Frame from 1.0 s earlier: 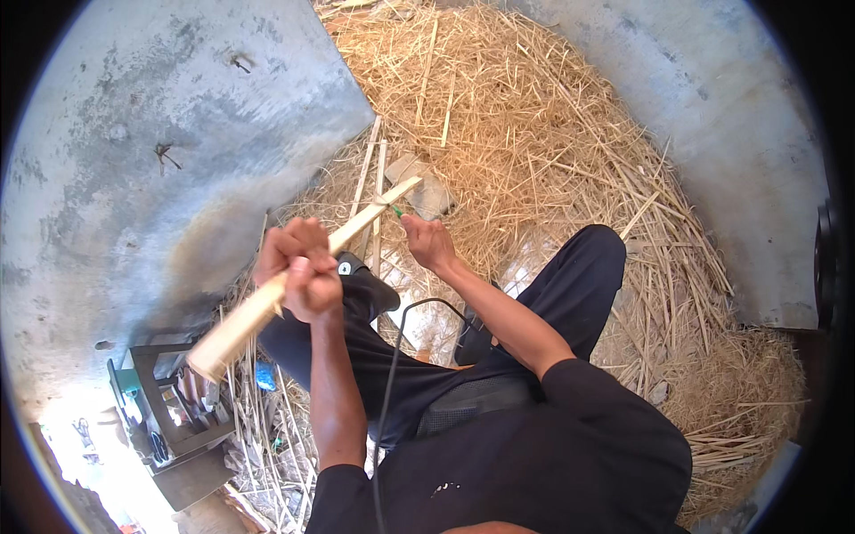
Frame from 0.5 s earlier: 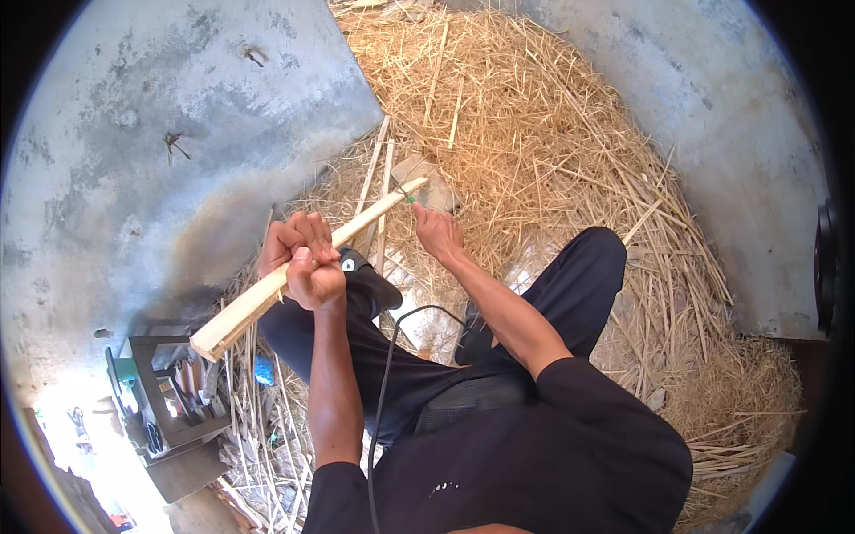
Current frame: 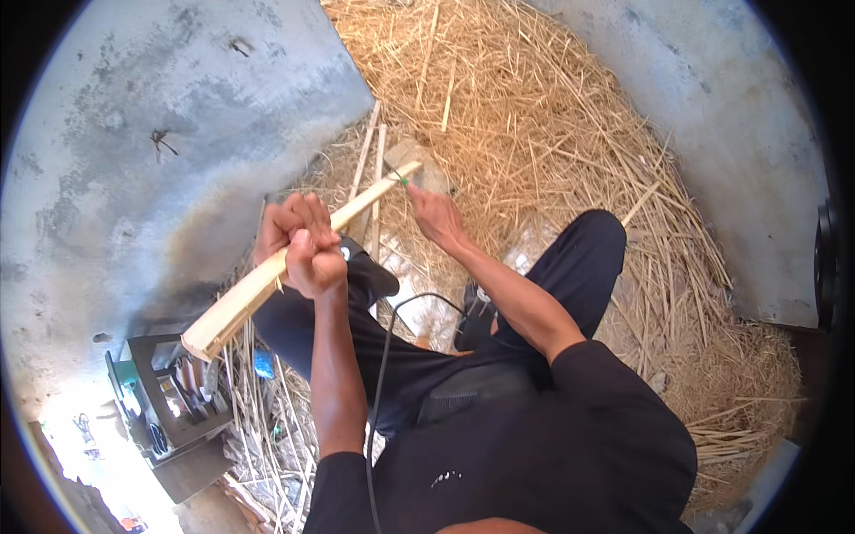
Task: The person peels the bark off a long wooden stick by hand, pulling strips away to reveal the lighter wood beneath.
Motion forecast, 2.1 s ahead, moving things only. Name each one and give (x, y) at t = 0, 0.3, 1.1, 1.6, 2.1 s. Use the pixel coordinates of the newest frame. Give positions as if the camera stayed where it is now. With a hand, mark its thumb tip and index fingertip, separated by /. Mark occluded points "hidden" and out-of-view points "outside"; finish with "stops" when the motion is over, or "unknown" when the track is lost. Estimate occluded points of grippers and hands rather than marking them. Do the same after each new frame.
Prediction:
green-handled knife: (402, 180) (417, 189) (421, 184) (413, 183) (412, 190)
right hand: (412, 184)/(418, 197) (424, 190)/(432, 206) (422, 194)/(431, 205) (418, 191)/(425, 198) (420, 199)/(422, 211)

